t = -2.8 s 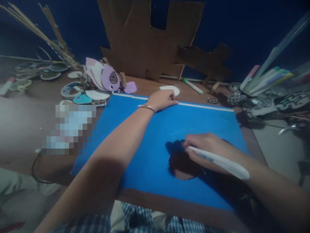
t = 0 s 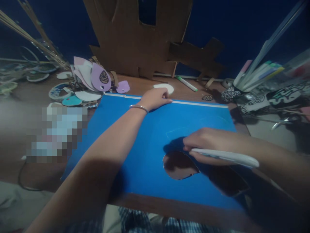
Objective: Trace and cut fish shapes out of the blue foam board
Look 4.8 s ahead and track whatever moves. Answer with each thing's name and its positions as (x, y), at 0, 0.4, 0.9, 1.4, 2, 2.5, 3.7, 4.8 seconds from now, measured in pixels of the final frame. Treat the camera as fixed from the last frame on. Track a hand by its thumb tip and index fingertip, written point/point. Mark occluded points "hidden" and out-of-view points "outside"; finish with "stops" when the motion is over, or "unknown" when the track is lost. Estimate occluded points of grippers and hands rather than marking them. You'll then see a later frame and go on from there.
white craft knife: (224, 156) (226, 155) (234, 156) (236, 146) (229, 146) stops
right hand: (194, 152)/(195, 158) (195, 153)/(196, 158) (199, 155)/(195, 159) (205, 151)/(199, 147) (199, 147)/(200, 149) (199, 149)/(198, 150) (199, 148)/(199, 152) (199, 146)/(199, 151)

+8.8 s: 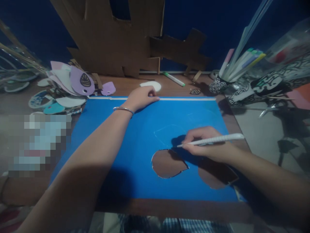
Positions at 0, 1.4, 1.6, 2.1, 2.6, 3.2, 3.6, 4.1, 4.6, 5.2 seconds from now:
white craft knife: (212, 140) (211, 137) (212, 137) (213, 136) (215, 135) (215, 133) (216, 131) (216, 130) (216, 130) (213, 128)
right hand: (183, 146)/(187, 151) (185, 148)/(191, 150) (185, 149)/(192, 149) (188, 147)/(192, 148) (190, 147)/(195, 148) (193, 146)/(198, 146) (195, 145)/(198, 145) (196, 145)/(197, 145) (193, 143)/(192, 137) (188, 133)/(202, 140)

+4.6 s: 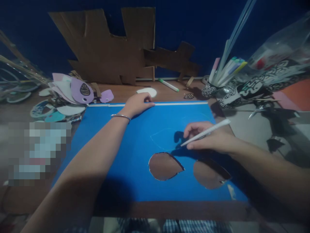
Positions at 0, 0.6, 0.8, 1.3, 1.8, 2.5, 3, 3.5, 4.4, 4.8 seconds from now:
white craft knife: (206, 133) (204, 131) (204, 130) (203, 128) (200, 126) (196, 120) (192, 119) (190, 118) (186, 116) (187, 116)
right hand: (186, 146)/(186, 140) (182, 136)/(195, 142) (182, 135)/(193, 141) (182, 134)/(194, 139) (181, 133)/(193, 137) (180, 132)/(192, 133) (180, 131)/(190, 131) (179, 132)/(188, 131) stops

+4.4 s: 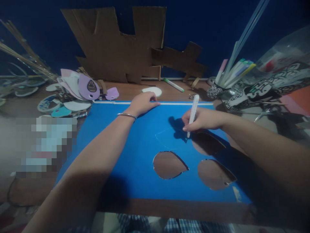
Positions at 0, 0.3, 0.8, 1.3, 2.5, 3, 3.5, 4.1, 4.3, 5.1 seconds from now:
white craft knife: (193, 116) (193, 115) (212, 112) (224, 138) (222, 141) (220, 163) (223, 151) (221, 149) stops
right hand: (183, 130)/(193, 129) (184, 130)/(193, 129) (191, 118)/(192, 119) (196, 131)/(194, 132) (194, 133)/(192, 136) (195, 143)/(197, 149) (195, 135)/(194, 134) stops

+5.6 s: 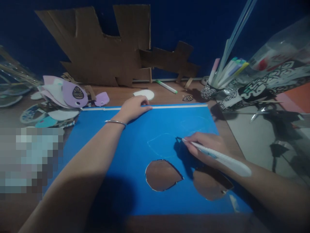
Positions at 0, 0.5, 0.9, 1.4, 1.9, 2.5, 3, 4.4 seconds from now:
white craft knife: (217, 156) (214, 151) (213, 149) (211, 146) (211, 150) (209, 150) (205, 154) (210, 161)
right hand: (187, 142)/(185, 144) (186, 141)/(185, 145) (185, 141)/(185, 145) (184, 141)/(189, 148) (187, 143)/(189, 151) (185, 143)/(187, 150) (186, 148)/(186, 153) (187, 153)/(187, 159)

